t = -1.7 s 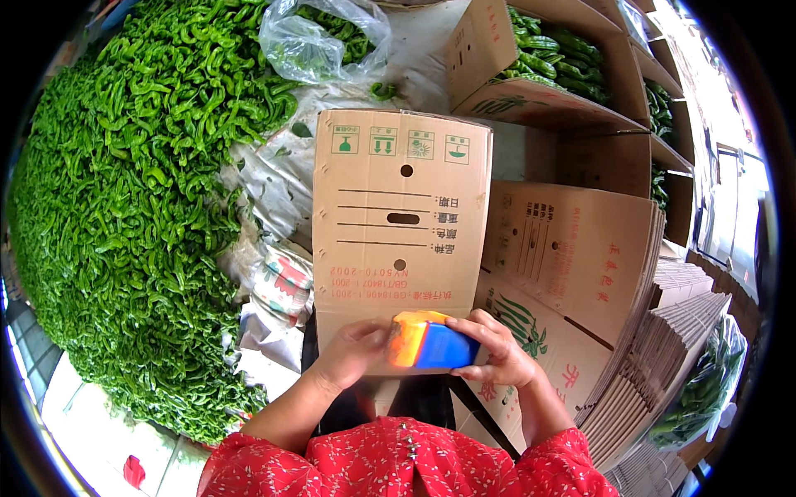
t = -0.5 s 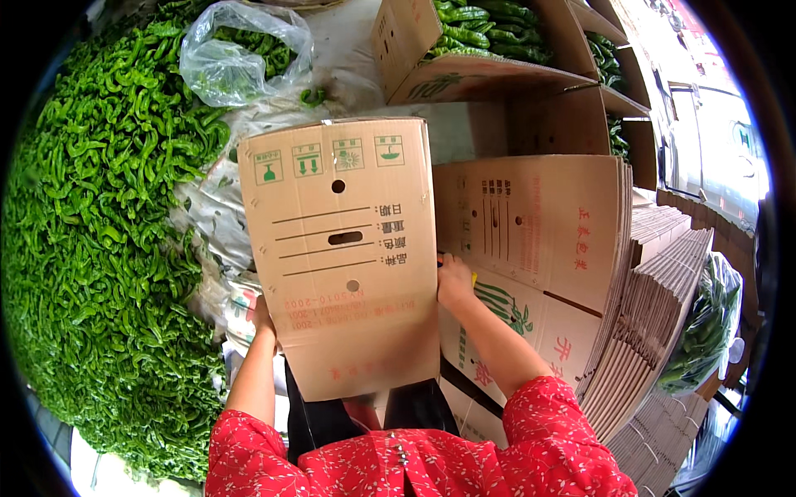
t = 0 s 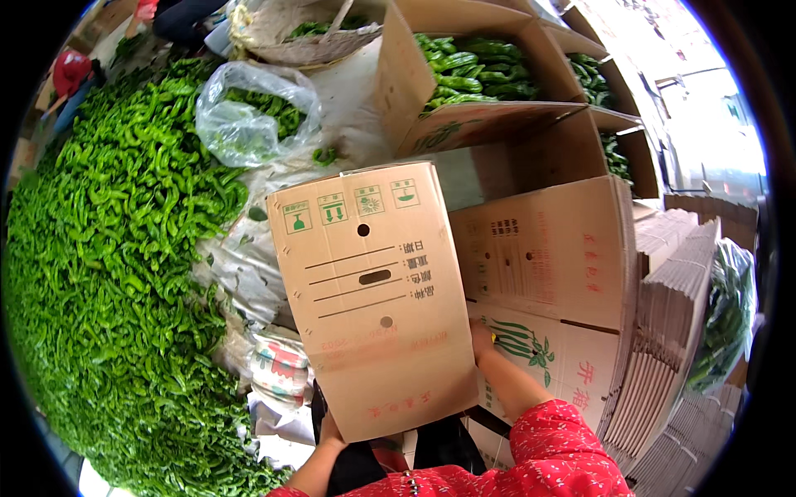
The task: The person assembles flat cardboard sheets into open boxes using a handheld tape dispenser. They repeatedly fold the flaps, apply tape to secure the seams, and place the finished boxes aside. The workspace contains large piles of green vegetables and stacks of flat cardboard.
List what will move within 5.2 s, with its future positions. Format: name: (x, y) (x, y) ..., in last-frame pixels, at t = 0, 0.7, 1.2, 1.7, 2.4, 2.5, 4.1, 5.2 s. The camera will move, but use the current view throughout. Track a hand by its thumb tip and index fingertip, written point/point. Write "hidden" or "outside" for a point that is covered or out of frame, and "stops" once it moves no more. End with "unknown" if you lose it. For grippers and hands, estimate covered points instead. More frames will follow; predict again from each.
blue and orange tape dispenser: (490, 337) (463, 357) (452, 329) (479, 211) (498, 208) (498, 205) (481, 479) (471, 495)
printed cardboard box: (376, 292) (335, 263) (232, 205) outside outside outside outside outside
printed cardboard box: (541, 298) (541, 298) (541, 298) (541, 298) (541, 298) (541, 298) (468, 374) (385, 387)
left hand: (356, 416)/(346, 403) (231, 305)/(222, 309) (75, 159)/(75, 164) unknown
right hand: (455, 335)/(456, 330) (452, 371)/(472, 355) (445, 340)/(459, 326) (478, 215)/(480, 208) (496, 208)/(497, 204) (496, 210)/(498, 206) (477, 487)/(483, 478) (468, 494)/(481, 486)

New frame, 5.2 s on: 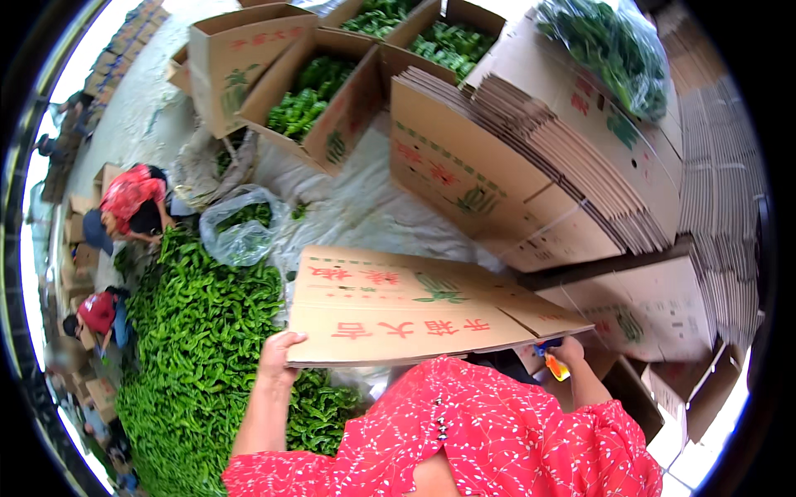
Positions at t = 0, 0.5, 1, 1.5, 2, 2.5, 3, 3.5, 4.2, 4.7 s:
blue and orange tape dispenser: (551, 353) (455, 287) (428, 279) (337, 287) (359, 287) (383, 263) (380, 194) (357, 158) (367, 132) (371, 145)
printed cardboard box: (417, 304) (269, 269) (358, 299) (346, 303) (346, 305) (361, 295) (327, 281) (358, 248) (374, 216) (359, 235)
left hand: (302, 334)/(307, 331) (359, 335)/(345, 331) (318, 365)/(319, 340) (345, 331)/(325, 319) (346, 320)/(321, 303) (371, 358)/(359, 335) (362, 379)/(338, 377) (450, 296)/(431, 303) (400, 282)/(387, 291) (323, 223)/(305, 220)
right hand: (544, 353)/(557, 341) (467, 298)/(463, 270) (427, 289)/(424, 281) (343, 307)/(352, 289) (331, 293)/(347, 287) (347, 269)/(357, 256) (346, 192)/(353, 187) (354, 172)/(358, 167) (370, 152)/(376, 149) (367, 164)/(377, 162)

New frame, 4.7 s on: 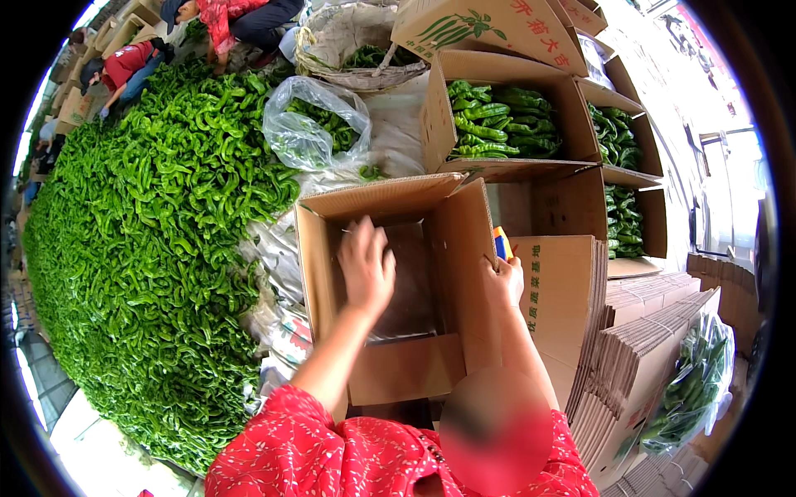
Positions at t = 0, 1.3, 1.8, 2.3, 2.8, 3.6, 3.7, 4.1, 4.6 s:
blue and orange tape dispenser: (501, 246) (449, 257) (437, 255) (401, 291) (381, 286) (386, 295) (383, 303) (402, 394) (402, 399)
printed cardboard box: (398, 292) (393, 279) (381, 287) (380, 283) (380, 283) (382, 289) (382, 293) (383, 295) (389, 309)
left hand: (387, 261)/(376, 239) (401, 207)/(383, 186) (401, 224)/(385, 197) (383, 237)/(384, 232) (375, 249)/(376, 253) (398, 199)/(386, 191) (400, 218)/(381, 214) (399, 214)/(385, 199) (416, 322)/(415, 291)
right hand: (481, 258)/(488, 262) (418, 284)/(434, 270) (426, 280)/(421, 258) (399, 317)/(419, 289) (382, 321)/(403, 291) (388, 302)/(405, 291) (386, 310)/(404, 297) (405, 400)/(419, 389) (408, 414)/(420, 400)

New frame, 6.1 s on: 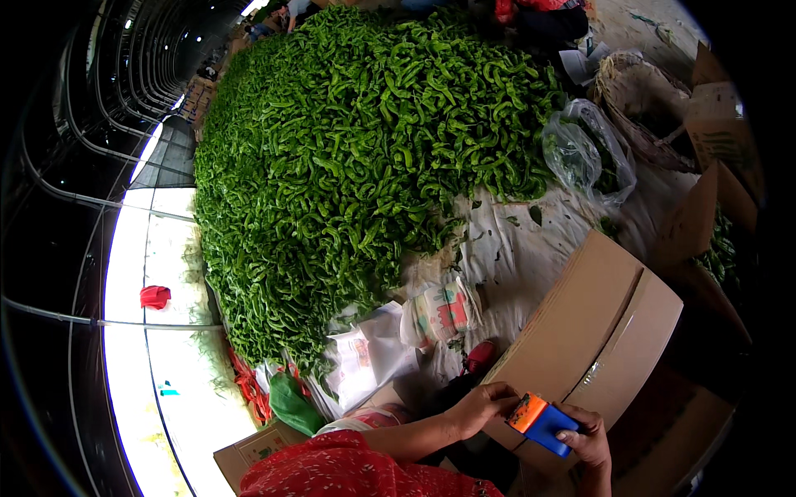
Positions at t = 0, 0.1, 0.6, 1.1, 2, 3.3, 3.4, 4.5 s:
blue and orange tape dispenser: (544, 422) (568, 423) hidden hidden (553, 449) (636, 416) (626, 420) hidden
printed cardboard box: (591, 348) (594, 346) (583, 357) (587, 342) (573, 350) (586, 340) (580, 344) (587, 287)
left hand: (517, 395)/(520, 398) (518, 371)/(518, 376) (526, 319)/(520, 321) (551, 291)/(555, 297) (482, 335)/(489, 338) (538, 268)/(534, 274) (547, 272)/(545, 283) (484, 300)/(490, 299)
right hand: (561, 440)/(561, 412) (585, 443)/(589, 415) (631, 395)/(636, 393) (631, 388)/(632, 387) (561, 446)/(571, 440) (628, 406)/(632, 399) (614, 395)/(614, 391) (587, 387)/(594, 386)

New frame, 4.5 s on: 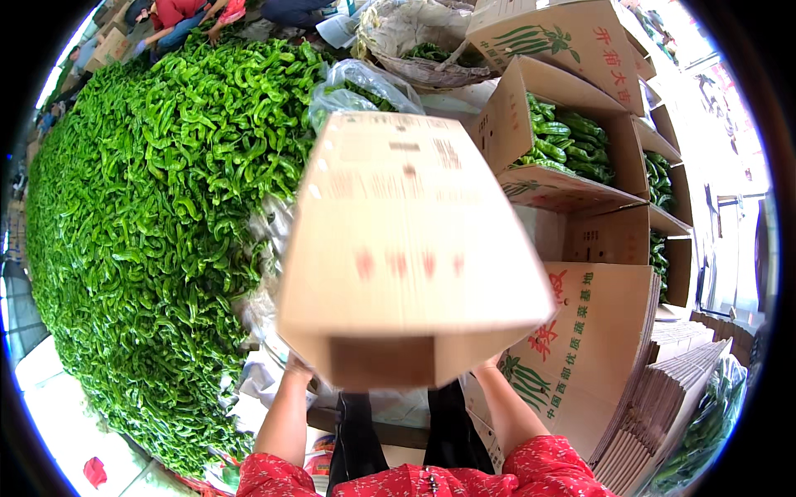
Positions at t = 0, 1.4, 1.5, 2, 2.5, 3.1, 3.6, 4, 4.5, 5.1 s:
blue and orange tape dispenser: hidden (545, 351) (542, 352) (510, 364) (478, 373) (501, 343) outside outside (346, 470) (450, 490)
printed cardboard box: (408, 248) (390, 304) (390, 304) (390, 309) (379, 291) (326, 388) outside outside outside hidden
left hand: (309, 321)/(318, 314) (273, 344)/(278, 348) (293, 346)/(298, 349) (319, 415)/(312, 395) (334, 355)/(332, 346) (251, 490)/(250, 486) unknown
right hand: (470, 329)/(477, 323) (554, 351)/(554, 335) (548, 352)/(550, 338) (457, 351)/(461, 351) (467, 366)/(471, 340) (483, 327)/(472, 301) outside outside (316, 471)/(336, 452) (480, 483)/(479, 475)

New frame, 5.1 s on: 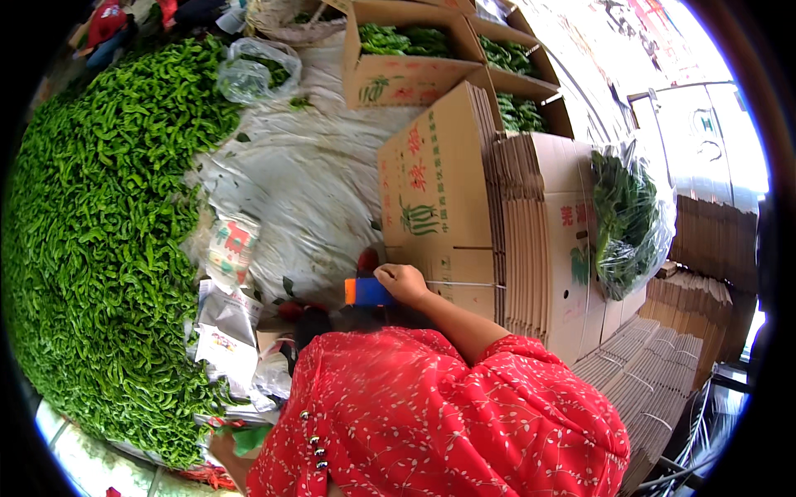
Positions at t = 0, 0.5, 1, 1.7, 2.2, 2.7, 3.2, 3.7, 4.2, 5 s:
blue and orange tape dispenser: (367, 292) (485, 314) (450, 381) (469, 372) (459, 373) (451, 371) (450, 369) (449, 367) (447, 365) (442, 366)
left hand: (233, 422)/(222, 427) (314, 285)/(321, 267) (354, 272)/(357, 272) (408, 289)/(414, 283) (448, 300)/(445, 288) (451, 295)/(449, 289) (450, 296)/(449, 290) (448, 296)/(448, 291) (449, 294)/(449, 291) (436, 292)/(437, 291)
right hand: (388, 274)/(389, 274) (511, 305)/(506, 302) (474, 371)/(471, 368) (490, 364)/(484, 363) (480, 365)/(475, 363) (471, 364)/(466, 361) (470, 363)/(465, 361) (469, 362)/(464, 359) (467, 358)/(461, 357) (462, 361)/(458, 360)

